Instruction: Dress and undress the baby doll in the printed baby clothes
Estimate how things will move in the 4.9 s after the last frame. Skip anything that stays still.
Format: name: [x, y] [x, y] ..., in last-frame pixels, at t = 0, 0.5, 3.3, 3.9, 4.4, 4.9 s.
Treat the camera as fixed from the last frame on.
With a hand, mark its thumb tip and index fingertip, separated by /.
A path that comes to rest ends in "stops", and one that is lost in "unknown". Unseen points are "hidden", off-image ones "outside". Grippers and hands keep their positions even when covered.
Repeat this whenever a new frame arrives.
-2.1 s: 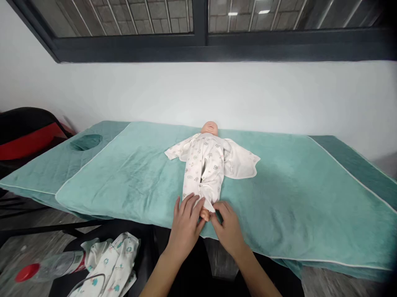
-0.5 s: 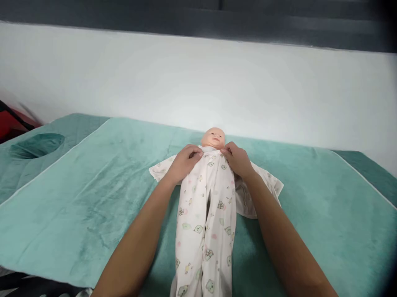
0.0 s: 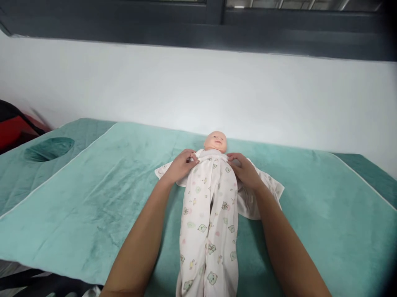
printed baby pants: [210, 221] [210, 221] [233, 209] [238, 213] [243, 216] [246, 246]
left hand: [198, 160]/[196, 162] [194, 158]/[198, 156] [213, 184]/[214, 173] [202, 210]/[207, 208] [205, 229]/[207, 228] [226, 238]/[210, 207]

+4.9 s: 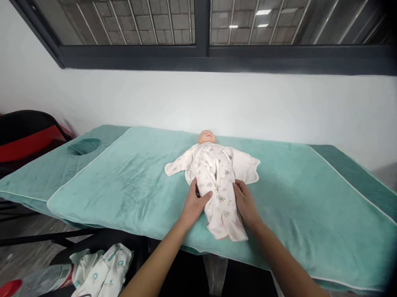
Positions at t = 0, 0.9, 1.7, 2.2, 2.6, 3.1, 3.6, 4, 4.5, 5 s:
printed baby pants: [218, 188] [218, 195] [218, 195] [218, 195] [218, 195] [218, 195] [210, 207] [207, 211] [208, 211] [205, 215]
printed baby shirt: [239, 163] [232, 163] [231, 165] [231, 165] [206, 164] stops
left hand: [210, 192]/[201, 176] [183, 179]/[180, 175] [183, 173]/[181, 174] [193, 167]/[190, 170] [188, 157]/[186, 159] [208, 210]/[212, 201] [192, 225]/[184, 210] [178, 242]/[178, 231] [201, 239]/[209, 231] [187, 206]/[191, 203]
right hand: [234, 183]/[230, 183] [227, 187]/[223, 189] [250, 173]/[252, 172] [257, 168]/[253, 168] [228, 155]/[225, 161] [230, 156]/[228, 160] [228, 159]/[226, 163] [227, 159]/[226, 164] [227, 159]/[226, 164] [226, 159]/[225, 159]

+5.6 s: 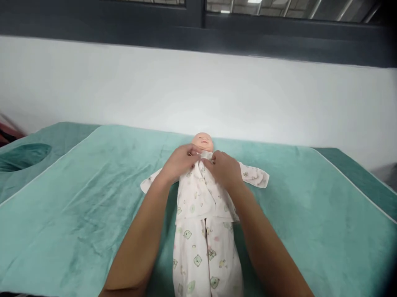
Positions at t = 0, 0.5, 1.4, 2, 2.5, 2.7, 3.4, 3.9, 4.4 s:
right hand: [207, 160]/[212, 163] [213, 153]/[212, 158] [213, 151]/[211, 154] [209, 155]/[206, 153] [208, 159]/[200, 152] [203, 165]/[195, 161] [212, 164]/[210, 157] [212, 163]/[208, 158] [212, 162]/[208, 154]

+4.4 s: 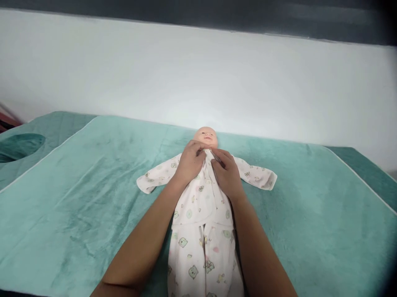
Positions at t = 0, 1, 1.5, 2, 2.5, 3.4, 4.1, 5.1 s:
left hand: [203, 152]/[210, 150] [211, 164]/[210, 169] [210, 161]/[209, 165] [214, 161]/[213, 163] [211, 163]/[210, 166] [214, 160]/[211, 160] [207, 184]/[205, 191] [209, 175]/[204, 180]
right hand: [215, 160]/[211, 151] [215, 164]/[214, 167] [214, 166]/[217, 172] [220, 161]/[218, 167] [213, 167]/[215, 167] [217, 162]/[219, 166] [213, 193]/[219, 190] [212, 175]/[218, 182]

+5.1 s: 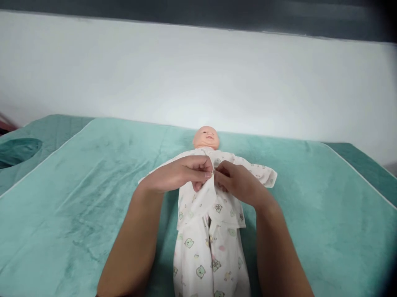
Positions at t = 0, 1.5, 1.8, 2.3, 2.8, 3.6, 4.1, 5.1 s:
left hand: [212, 174]/[208, 179] [214, 174]/[211, 178] [213, 171]/[209, 176] [216, 171]/[213, 179] [220, 172]/[214, 178] [215, 175]/[212, 171] [212, 178]/[212, 174] [213, 179]/[214, 176]
right hand: [215, 174]/[221, 181] [215, 180]/[213, 188] [219, 172]/[222, 176] [218, 165]/[223, 175] [218, 166]/[222, 177] [211, 186]/[219, 175] [211, 186]/[218, 174] [218, 174]/[219, 174]

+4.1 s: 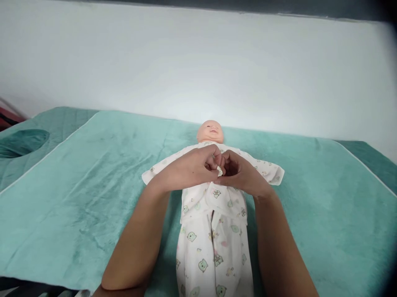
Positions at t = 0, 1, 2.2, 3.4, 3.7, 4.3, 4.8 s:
printed baby shirt: [213, 189] [214, 187] [218, 192] [211, 177] [210, 176] [211, 177] [210, 185]
left hand: [216, 174]/[217, 169] [218, 174]/[219, 171] [208, 231]/[209, 227] [150, 176]/[149, 162] [157, 173]/[152, 163] [144, 176]/[144, 162] [141, 177]/[143, 166]
right hand: [215, 181]/[223, 170] [224, 169]/[224, 169] [250, 234]/[237, 231] [275, 164]/[280, 154] [265, 171]/[262, 163] [265, 175]/[263, 161] [200, 179]/[198, 158]

